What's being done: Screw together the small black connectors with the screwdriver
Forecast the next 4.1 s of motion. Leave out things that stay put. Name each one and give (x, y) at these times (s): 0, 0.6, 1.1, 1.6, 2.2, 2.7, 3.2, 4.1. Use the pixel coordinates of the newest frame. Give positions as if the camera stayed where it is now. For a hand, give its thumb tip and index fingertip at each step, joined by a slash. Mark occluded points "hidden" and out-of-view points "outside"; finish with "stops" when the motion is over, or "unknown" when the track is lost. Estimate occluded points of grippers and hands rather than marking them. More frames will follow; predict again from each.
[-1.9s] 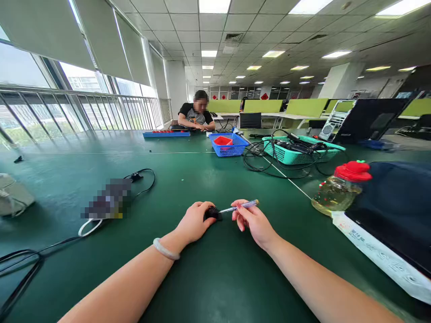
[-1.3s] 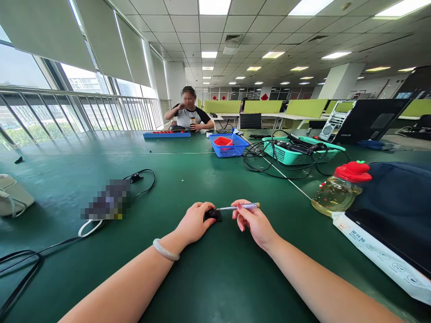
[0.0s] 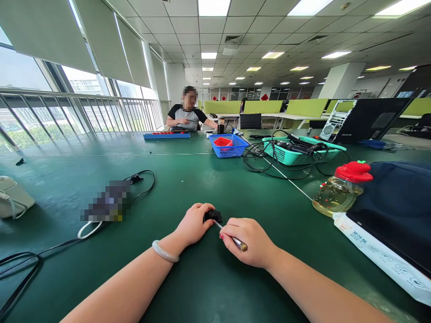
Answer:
slim silver screwdriver: (230, 236) (230, 236) (231, 236) (230, 236) (228, 239) (229, 235) (230, 230) (236, 220)
left hand: (211, 221)/(215, 211) (211, 220)/(215, 211) (211, 220)/(215, 211) (212, 220)/(216, 211) (211, 220)/(215, 209) (211, 220)/(215, 210) (212, 220)/(215, 207) (204, 210)/(198, 184)
right hand: (224, 234)/(225, 242) (224, 234)/(225, 241) (223, 233)/(224, 239) (224, 232)/(225, 239) (222, 237)/(226, 243) (224, 233)/(227, 241) (225, 228)/(225, 234) (230, 216)/(228, 223)

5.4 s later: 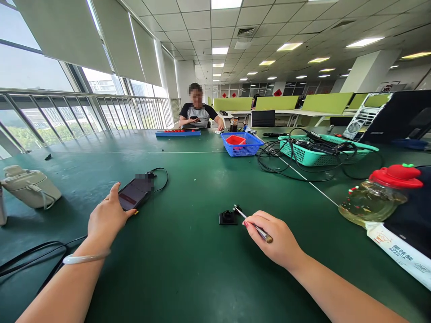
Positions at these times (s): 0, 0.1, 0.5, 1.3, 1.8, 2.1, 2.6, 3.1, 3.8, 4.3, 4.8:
slim silver screwdriver: (254, 225) (254, 225) (254, 226) (254, 227) (254, 226) (254, 227) (254, 226) (254, 226) (257, 223) (262, 217) (260, 225)
black smartphone: (133, 193) (134, 193) (134, 192) (134, 193) (135, 193) (135, 193) (133, 193) (119, 197) (129, 198) stops
left hand: (136, 204)/(118, 183) (136, 203)/(118, 183) (136, 203)/(118, 183) (135, 204)/(119, 184) (136, 203)/(119, 185) (137, 203)/(121, 184) (138, 200)/(118, 188) (125, 199)/(100, 193) (160, 199)/(141, 176) (231, 221)/(232, 209) (230, 225)/(233, 211)
right hand: (248, 222)/(245, 229) (248, 223)/(244, 229) (248, 223)/(244, 229) (249, 224)/(244, 229) (249, 224)/(244, 229) (249, 223)/(244, 229) (249, 223)/(244, 229) (248, 223)/(243, 229) (251, 219)/(247, 226) (256, 208)/(258, 221) (251, 217)/(256, 230)

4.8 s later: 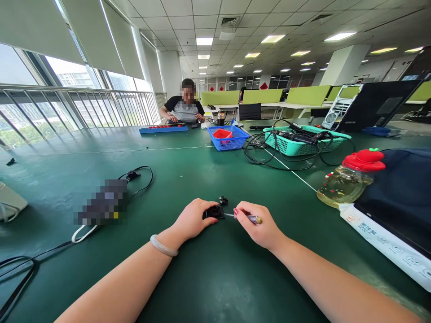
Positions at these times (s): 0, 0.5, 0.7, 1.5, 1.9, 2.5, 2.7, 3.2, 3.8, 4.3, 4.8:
slim silver screwdriver: (243, 217) (240, 220) (238, 226) (241, 232) (238, 226) (243, 216) (244, 210) (246, 199) (245, 203) (253, 197) (256, 199)
square black connector base: (214, 213) (215, 213) (216, 213) (220, 217) (220, 216) (221, 214) (220, 211) (219, 214) (220, 210) (224, 217) (182, 256)
left hand: (216, 220)/(219, 205) (217, 222)/(219, 204) (218, 220)/(221, 206) (222, 225)/(225, 204) (222, 224)/(225, 206) (221, 221)/(226, 207) (220, 215)/(225, 202) (205, 208)/(209, 203) (220, 217)/(225, 200) (231, 221)/(231, 210) (189, 251)/(195, 245)
right hand: (234, 211)/(239, 223) (229, 212)/(241, 224) (227, 220)/(239, 230) (232, 226)/(238, 237) (229, 221)/(241, 233) (232, 210)/(238, 222) (243, 197)/(242, 211) (243, 193)/(241, 201) (241, 194)/(238, 203) (254, 186)/(250, 196) (257, 188)/(252, 198)

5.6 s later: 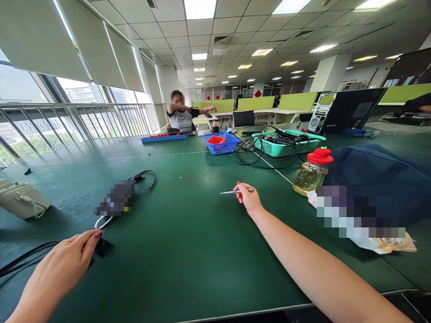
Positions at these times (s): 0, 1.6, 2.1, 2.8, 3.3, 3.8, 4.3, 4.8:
square black connector base: (103, 247) (100, 245) (102, 244) (98, 239) (104, 241) (103, 240) (106, 239) (118, 235)
left hand: (97, 234)/(99, 231) (99, 248)/(90, 242) unknown

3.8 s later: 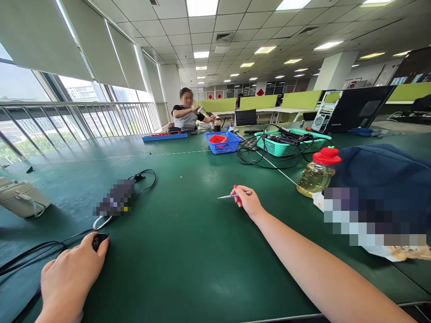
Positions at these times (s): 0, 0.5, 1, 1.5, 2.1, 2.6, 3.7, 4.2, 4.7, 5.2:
slim silver screwdriver: (235, 196) (236, 193) (235, 195) (227, 195) (229, 206) (226, 215) (226, 209) (224, 213) (217, 226) (224, 215)
square black connector base: (100, 241) (103, 240) (115, 237) (211, 199) stops
left hand: (106, 237)/(96, 236) (109, 237)/(100, 238) (122, 234)/(119, 230) (216, 205)/(217, 192) (215, 207)/(216, 194) stops
right hand: (232, 185)/(232, 196) (235, 184)/(233, 195) (234, 184)/(233, 195) (223, 201)/(223, 199) (218, 208)/(226, 212) (214, 217)/(223, 219) (218, 208)/(222, 214) (215, 213)/(221, 217) (210, 227)/(218, 227) (216, 212)/(225, 220)

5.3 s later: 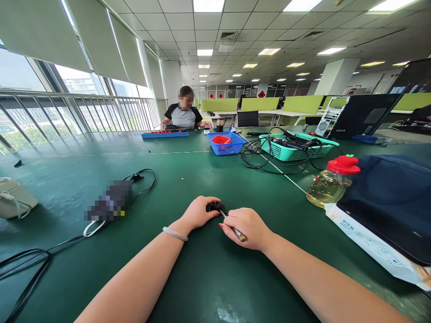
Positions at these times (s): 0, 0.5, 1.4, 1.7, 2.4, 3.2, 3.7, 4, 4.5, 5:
slim silver screwdriver: (233, 227) (232, 229) (240, 215) (242, 201) (242, 198) (229, 228) (230, 227) (230, 227) (232, 221) (242, 199)
small black connector cap: hidden hidden hidden hidden hidden hidden hidden hidden (219, 202) (229, 191)
right hand: (223, 223)/(232, 232) (223, 227)/(233, 234) (229, 212)/(237, 222) (240, 193)/(236, 202) (246, 194)/(243, 197) (230, 233)/(230, 235) (230, 233)/(230, 233) (229, 230)/(228, 231) (231, 224)/(227, 225) (238, 198)/(234, 202)

